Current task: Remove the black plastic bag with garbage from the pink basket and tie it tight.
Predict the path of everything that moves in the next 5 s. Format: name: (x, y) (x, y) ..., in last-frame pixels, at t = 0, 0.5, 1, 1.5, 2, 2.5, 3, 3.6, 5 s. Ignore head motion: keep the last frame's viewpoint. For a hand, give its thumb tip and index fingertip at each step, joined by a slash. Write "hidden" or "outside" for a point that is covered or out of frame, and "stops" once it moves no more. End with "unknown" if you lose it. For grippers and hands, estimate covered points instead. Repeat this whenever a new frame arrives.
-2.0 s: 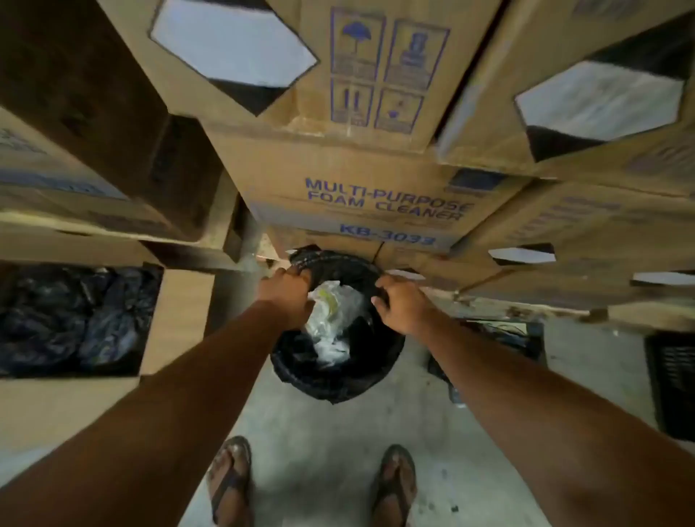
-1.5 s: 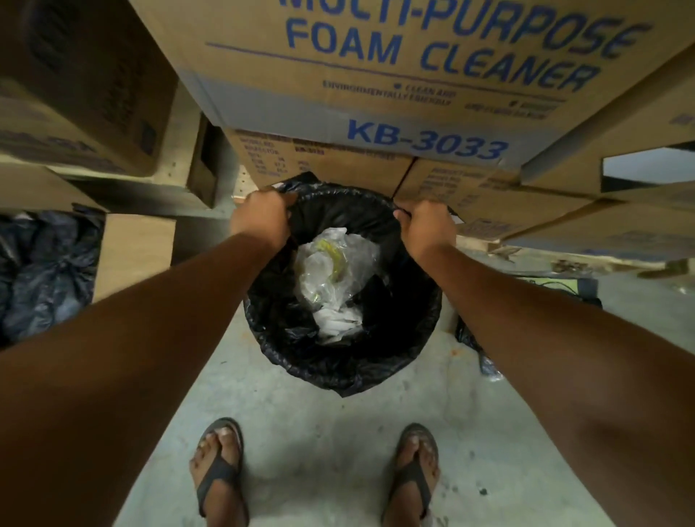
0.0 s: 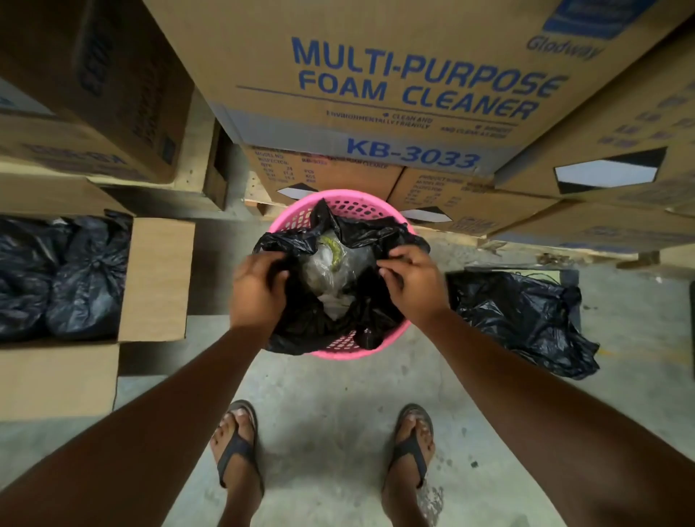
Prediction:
filled black garbage bag: (337, 280) (335, 283) (329, 294) (339, 281) (342, 271) (338, 278) (338, 285) (341, 287) (336, 281)
left hand: (285, 275)/(280, 256) (295, 283)/(289, 273) (302, 335)/(282, 331) (315, 254)/(318, 244) (318, 229)/(321, 214) (315, 241)/(325, 234) (332, 263)/(331, 259) (340, 264)/(330, 263) (282, 267)/(276, 270)
right hand: (388, 270)/(384, 261) (384, 265)/(387, 250) (390, 273)/(395, 272) (378, 256)/(385, 263) (389, 238)/(389, 225) (375, 246)/(369, 224) (354, 260)/(346, 247) (356, 235)/(356, 234) (386, 263)/(389, 262)

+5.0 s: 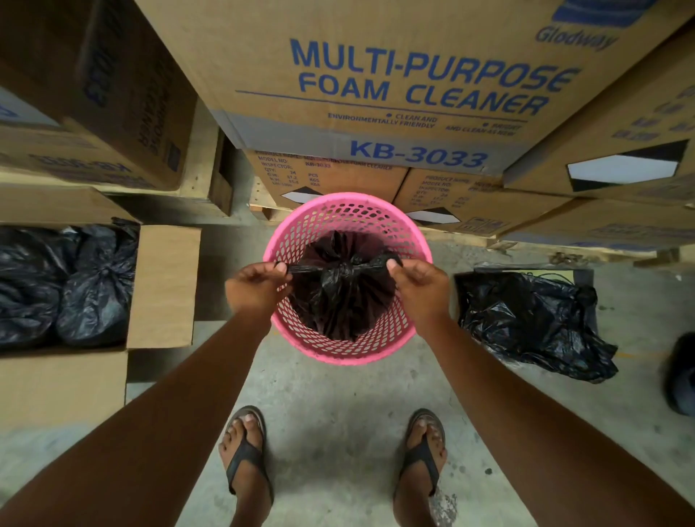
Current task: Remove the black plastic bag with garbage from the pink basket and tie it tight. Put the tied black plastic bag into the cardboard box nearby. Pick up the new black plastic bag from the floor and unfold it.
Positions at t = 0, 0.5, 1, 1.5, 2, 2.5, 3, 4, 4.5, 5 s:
filled black garbage bag: (342, 285) (333, 292) (325, 284) (211, 292) (13, 298) (17, 299) outside hidden hidden hidden
left hand: (286, 272)/(281, 274) (331, 238)/(330, 232) (279, 313)/(266, 283) outside outside outside outside (614, 360)/(593, 328) (531, 326)/(513, 309) (511, 339)/(505, 319)
right hand: (393, 265)/(395, 264) (337, 256)/(341, 244) (330, 240)/(336, 213) outside outside outside outside (658, 374)/(648, 357) (567, 342)/(569, 332) (538, 345)/(532, 329)

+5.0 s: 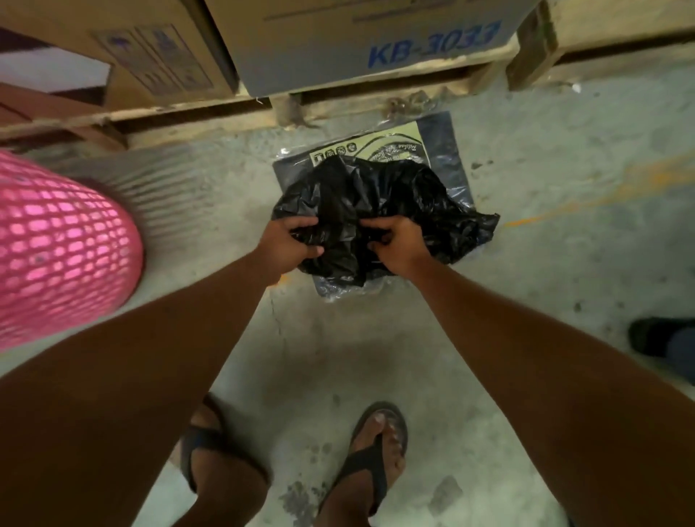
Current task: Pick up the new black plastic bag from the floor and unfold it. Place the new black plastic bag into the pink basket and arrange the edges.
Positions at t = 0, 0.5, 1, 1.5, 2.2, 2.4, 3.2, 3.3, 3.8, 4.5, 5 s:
new empty black plastic bag: (364, 217) (114, 122) outside outside outside outside outside outside outside outside outside
left hand: (322, 253)/(315, 225) outside unknown
right hand: (376, 248)/(365, 227) (235, 173)/(192, 101) unknown

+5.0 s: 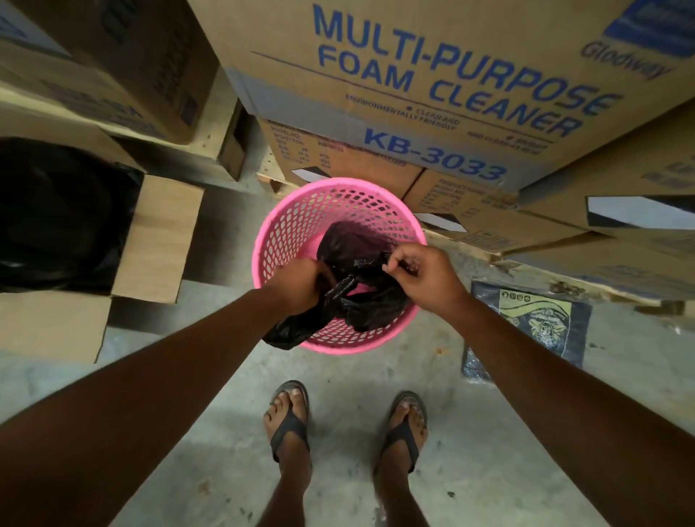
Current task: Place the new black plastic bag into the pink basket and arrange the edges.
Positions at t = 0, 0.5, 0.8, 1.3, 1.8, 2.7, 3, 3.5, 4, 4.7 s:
new empty black plastic bag: (350, 283) (338, 275) (339, 283) (341, 229) (349, 249) (355, 255) (348, 257) (347, 251) (348, 299) (337, 304)
left hand: (319, 284)/(334, 286) (292, 266)/(312, 242) (297, 286)/(320, 257) (301, 227)/(302, 188) (304, 211)/(319, 216) (319, 278)/(307, 217) (300, 280)/(279, 228) (300, 292)/(311, 267) (289, 410)/(304, 375) (273, 398)/(289, 392)
right hand: (390, 268)/(389, 270) (414, 276)/(380, 258) (405, 280)/(379, 261) (385, 243)/(381, 202) (402, 245)/(393, 230) (415, 264)/(414, 224) (412, 274)/(423, 245) (376, 290)/(380, 248) (391, 408)/(391, 392) (375, 426)/(369, 395)

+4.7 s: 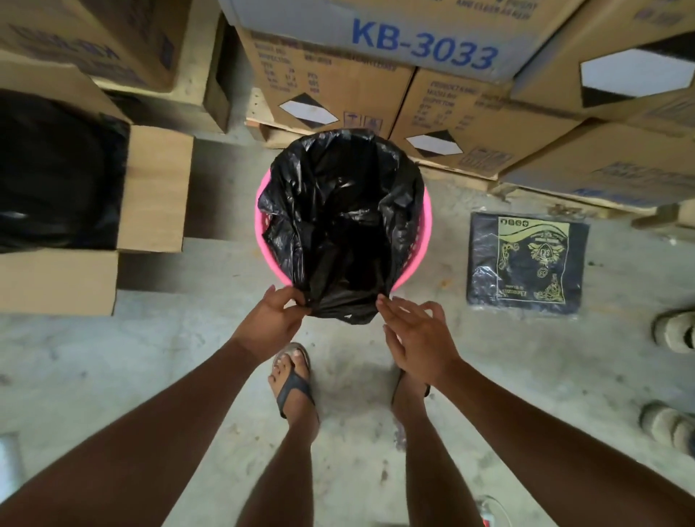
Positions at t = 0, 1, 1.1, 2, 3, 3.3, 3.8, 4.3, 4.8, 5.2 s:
new empty black plastic bag: (342, 226) (338, 224) (340, 225) (333, 217) (342, 227) (339, 218) (337, 213) (338, 237) (332, 246) (330, 246)
left hand: (290, 317)/(304, 310) (295, 220)/(254, 220) (286, 207)/(252, 209) (261, 229)/(243, 237) (331, 325)/(351, 312) (344, 357)/(338, 339) (300, 273)/(294, 284) (260, 292)/(252, 276) (238, 263)/(247, 252) (233, 261)/(238, 255)
right hand: (390, 333)/(381, 306) (315, 199)/(297, 185) (304, 185)/(275, 168) (334, 222)/(305, 194) (429, 294)/(408, 292) (422, 337)/(407, 288) (344, 264)/(323, 246) (295, 216)/(252, 196) (249, 209)/(243, 202) (242, 200)/(241, 202)

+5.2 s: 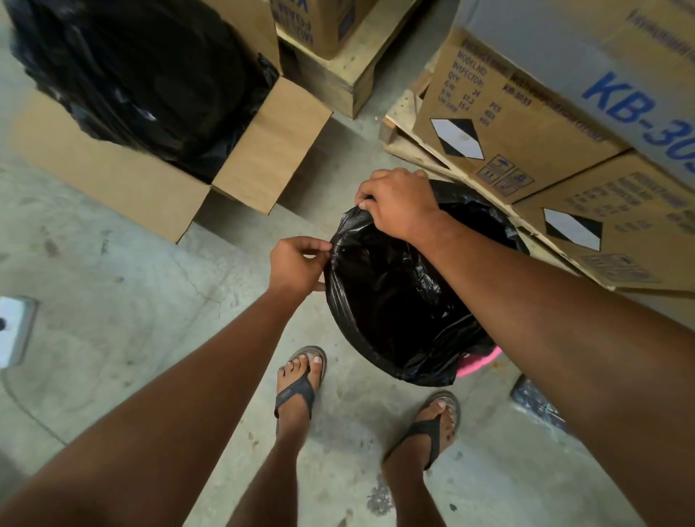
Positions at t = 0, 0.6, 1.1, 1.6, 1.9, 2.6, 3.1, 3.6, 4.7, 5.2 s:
new empty black plastic bag: (418, 283) (432, 284) (426, 276) (429, 286) (466, 291) (479, 272) (480, 255) (479, 250) (475, 245) (471, 244)
left hand: (323, 255)/(330, 252) (330, 258)/(328, 234) (413, 398)/(424, 362) (384, 398)/(412, 395) (375, 400)/(400, 377) (397, 403)/(401, 356) (422, 401)/(442, 352) (441, 389)/(451, 353) (460, 357)/(476, 345) (485, 351)/(499, 338)
right hand: (363, 200)/(359, 201) (382, 210)/(375, 194) (488, 406)/(474, 365) (491, 406)/(477, 399) (479, 432)/(464, 393) (469, 355)/(484, 376) (506, 365)/(510, 347) (521, 355)/(539, 353) (554, 350)/(575, 345) (554, 344)/(556, 339)

